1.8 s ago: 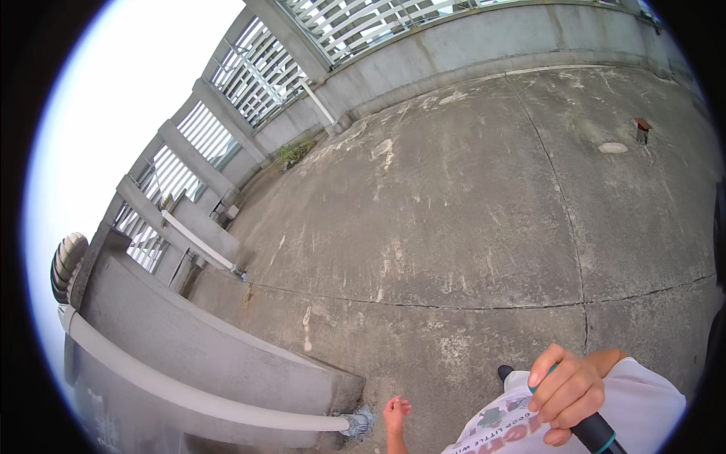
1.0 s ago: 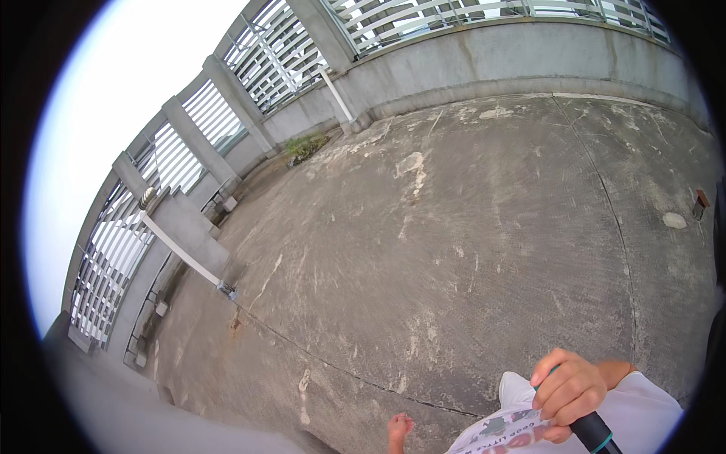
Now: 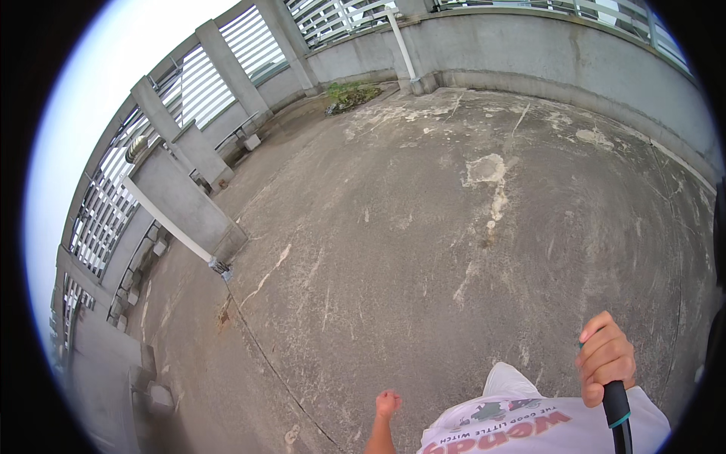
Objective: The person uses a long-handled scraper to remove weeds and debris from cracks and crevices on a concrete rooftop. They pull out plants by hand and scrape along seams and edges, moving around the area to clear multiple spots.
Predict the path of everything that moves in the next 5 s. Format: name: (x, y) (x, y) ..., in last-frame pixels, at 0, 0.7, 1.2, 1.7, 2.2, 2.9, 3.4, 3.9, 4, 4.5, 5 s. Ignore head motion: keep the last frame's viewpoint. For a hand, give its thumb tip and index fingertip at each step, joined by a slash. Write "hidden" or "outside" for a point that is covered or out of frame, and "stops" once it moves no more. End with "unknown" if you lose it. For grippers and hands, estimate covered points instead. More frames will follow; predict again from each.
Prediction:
long black scraper with teal ends: (618, 414) (424, 95) (390, 79) (371, 68) (360, 67) (371, 61) (361, 82) (352, 95) (350, 93) (345, 90) (338, 89)
left hand: (394, 393)/(398, 394) (386, 301)/(389, 307) (348, 164)/(349, 166) (362, 186)/(363, 190) (338, 124)/(340, 126) (343, 134)/(344, 136) (326, 113)/(326, 115) (332, 121)/(333, 122) (328, 119)/(328, 121) (320, 103)/(320, 104) (320, 108)/(320, 109)
right hand: (580, 396)/(594, 381) (412, 97)/(417, 97) (382, 84)/(386, 82) (364, 72)/(367, 71) (355, 71)/(358, 70) (348, 77)/(349, 78) (359, 88)/(359, 88) (352, 97)/(353, 95) (350, 95)/(350, 94) (345, 91)/(345, 91) (338, 89)/(338, 89)

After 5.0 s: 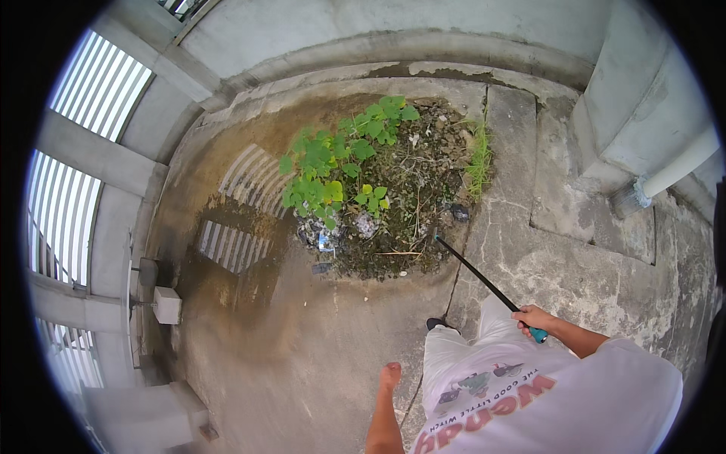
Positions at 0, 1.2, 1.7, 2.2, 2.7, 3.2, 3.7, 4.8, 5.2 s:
long black scraper with teal ends: (485, 281) (450, 270) (446, 261) (440, 247) (437, 245) (455, 230) (465, 227) (494, 202) (497, 195)
large branching plant with green and yellow leaves: (311, 179) (315, 191) (364, 206) (362, 213) (361, 215) (364, 226) (364, 235) (363, 215) (353, 208)
left hand: (396, 367)/(396, 367) (325, 195)/(322, 193) (353, 204)/(356, 212) (352, 214)/(356, 223) (354, 212)/(355, 219) (357, 224)/(360, 232) (357, 234)/(361, 240) (362, 203)/(364, 205) (346, 184)/(355, 188)
right hand: (514, 316)/(518, 322) (457, 336)/(463, 338) (459, 315)/(465, 325) (460, 301)/(468, 312) (455, 283)/(462, 293) (494, 269)/(500, 282) (506, 271)/(509, 286) (548, 229)/(556, 239) (543, 215)/(551, 228)

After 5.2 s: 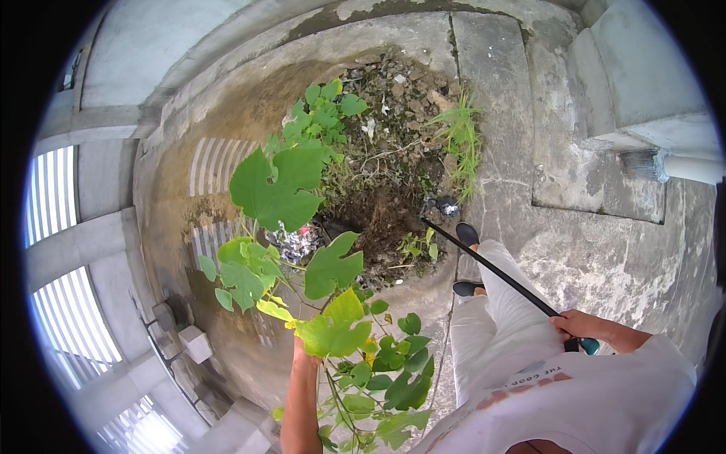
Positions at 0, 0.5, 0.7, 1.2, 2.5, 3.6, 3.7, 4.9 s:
long black scraper with teal ends: (499, 274) (488, 264) (476, 274) (469, 269) (565, 101) (450, 14) (443, 38) (423, 86)
large branching plant with green and yellow leaves: (323, 306) (248, 358) (217, 364) (226, 322) (423, 251) (423, 251) (423, 251) (388, 295)
left hand: (306, 320)/(317, 316) (228, 370)/(236, 384) (173, 389)/(182, 401) (202, 336)/(211, 331) (491, 303)/(494, 303) (482, 217)/(484, 216) (478, 236)/(479, 237) (391, 319)/(398, 321)
right hand: (554, 321)/(559, 336) (527, 304)/(538, 319) (517, 316)/(526, 330) (522, 349)/(527, 353) (626, 147)/(633, 161) outside (500, 4)/(515, 3) (500, 49)/(522, 47)

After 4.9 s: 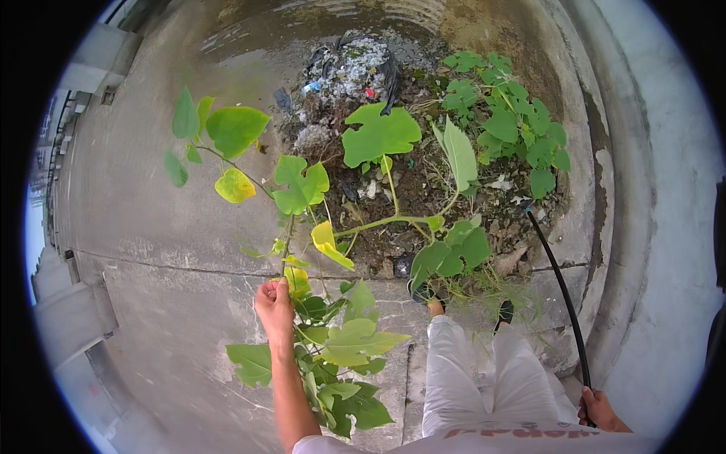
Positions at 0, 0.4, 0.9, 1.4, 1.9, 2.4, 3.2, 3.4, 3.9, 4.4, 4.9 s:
long black scraper with teal ends: (565, 295) (580, 307) (588, 318) (583, 317) (596, 312) (570, 305) (536, 314) (540, 310) (561, 304) (573, 302) (564, 299)
large branching plant with green and yellow leaves: (312, 255) (241, 319) (184, 359) (317, 241) (407, 194) stops
leafy green plant with broad leaves: (524, 134) (524, 134) (524, 134) (524, 134) (524, 134) (524, 134) (495, 159) (502, 178) (502, 220) (453, 258) (251, 277)
left hand: (283, 280)/(282, 289) (216, 356)/(214, 370) (132, 371)/(134, 380) (314, 254)/(303, 250) (475, 308)/(475, 307) (533, 221)/(533, 215) (486, 152)/(479, 159) (491, 159)/(492, 168) (492, 198)/(495, 208) (439, 221)/(444, 237) (266, 249)/(268, 248)
right hand: (587, 389)/(583, 406) (596, 381)/(592, 398) (599, 375)/(594, 392) (596, 377)/(592, 394) (609, 378)/(606, 394) (600, 393)/(599, 401) (589, 407)/(589, 415) (586, 409)/(585, 417) (592, 400)/(590, 406) (596, 385)/(592, 392) (593, 387)/(593, 392)

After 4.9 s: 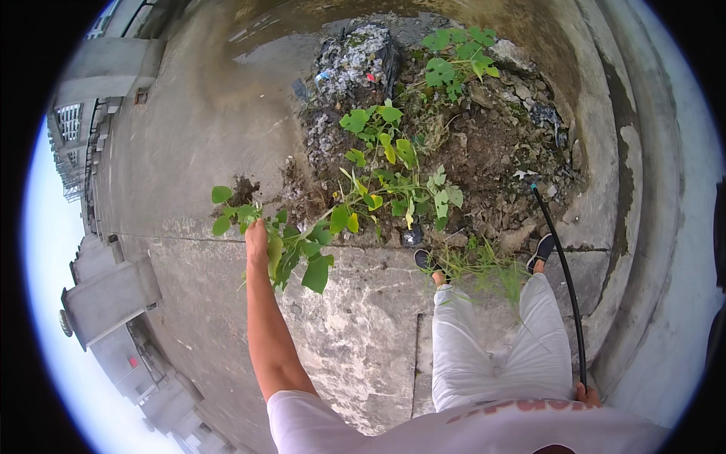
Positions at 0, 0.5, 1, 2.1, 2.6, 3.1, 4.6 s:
long black scraper with teal ends: (569, 284) (566, 294) (535, 298) (563, 292) (581, 288) (574, 292) (589, 312)
leafy green plant with broad leaves: (270, 233) (329, 178) stops
small plant with lobed green leaves: (457, 57) (457, 57) (460, 55) (506, 184) (308, 212) hidden hidden
left hand: (275, 209)/(280, 209) (471, 158)/(468, 158) (466, 74)/(460, 55) (483, 168)/(487, 181) (274, 218)/(280, 223) (505, 265)/(483, 266) (487, 277)/(485, 284)
right hand: (581, 390)/(582, 395) (564, 409)/(564, 414) (542, 406)/(543, 415) (564, 412)/(567, 421) (581, 391)/(580, 405) (581, 400)/(580, 412) (608, 426)/(612, 432)

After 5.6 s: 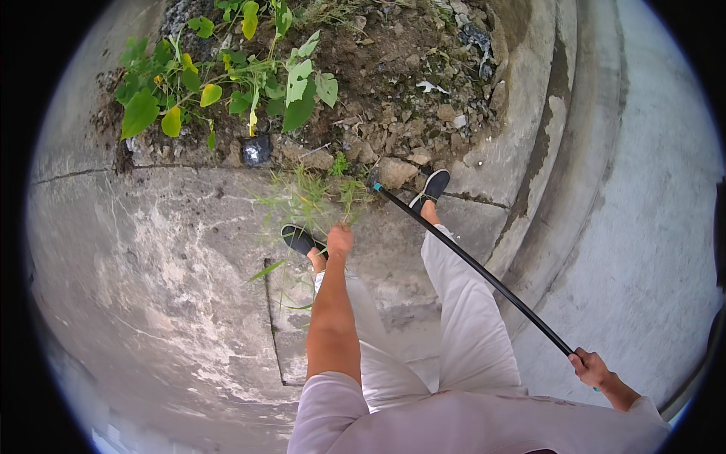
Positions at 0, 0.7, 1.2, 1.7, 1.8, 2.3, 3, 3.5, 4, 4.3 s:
long black scraper with teal ends: (482, 272) (454, 267) (471, 269) (439, 259) (438, 255) (440, 239) (442, 242) (432, 239) (440, 246) (463, 233)
clump of long thin grass: (318, 216) (337, 215) (300, 196) (316, 213) (312, 211) (307, 216) (317, 208) (314, 214) (228, 256) (74, 180)
left hand: (345, 224)/(343, 228) (344, 233)/(343, 239) (309, 194)/(303, 187) (324, 212)/(320, 220) (322, 216)/(320, 223) (305, 221)/(306, 225) (302, 219)/(305, 223) (302, 213)/(307, 221) (213, 228)/(221, 236) (69, 168)/(69, 190)
right hand: (573, 359)/(577, 364) (549, 337)/(554, 340) (571, 359)/(573, 362) (542, 329)/(550, 331) (542, 326)/(549, 329) (550, 294)/(557, 301) (547, 292)/(553, 296) (534, 285)/(541, 289) (545, 322)/(548, 333) (539, 340)/(538, 355)

